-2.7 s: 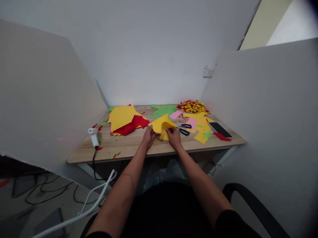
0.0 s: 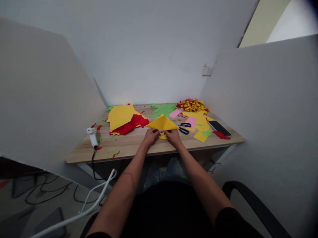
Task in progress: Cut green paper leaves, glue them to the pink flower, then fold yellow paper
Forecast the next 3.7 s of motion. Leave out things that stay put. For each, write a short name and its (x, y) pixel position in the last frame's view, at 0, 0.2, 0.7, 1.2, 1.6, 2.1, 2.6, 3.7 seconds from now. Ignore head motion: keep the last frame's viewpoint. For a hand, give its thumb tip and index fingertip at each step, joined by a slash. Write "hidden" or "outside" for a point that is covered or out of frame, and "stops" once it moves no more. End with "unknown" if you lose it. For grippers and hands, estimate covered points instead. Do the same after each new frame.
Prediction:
left hand: (163, 131)/(161, 133) (162, 131)/(161, 133) (162, 131)/(160, 133) (162, 131)/(160, 133) (162, 131)/(161, 133) (156, 125)/(155, 128) (158, 125)/(156, 129) (161, 129)/(159, 130)

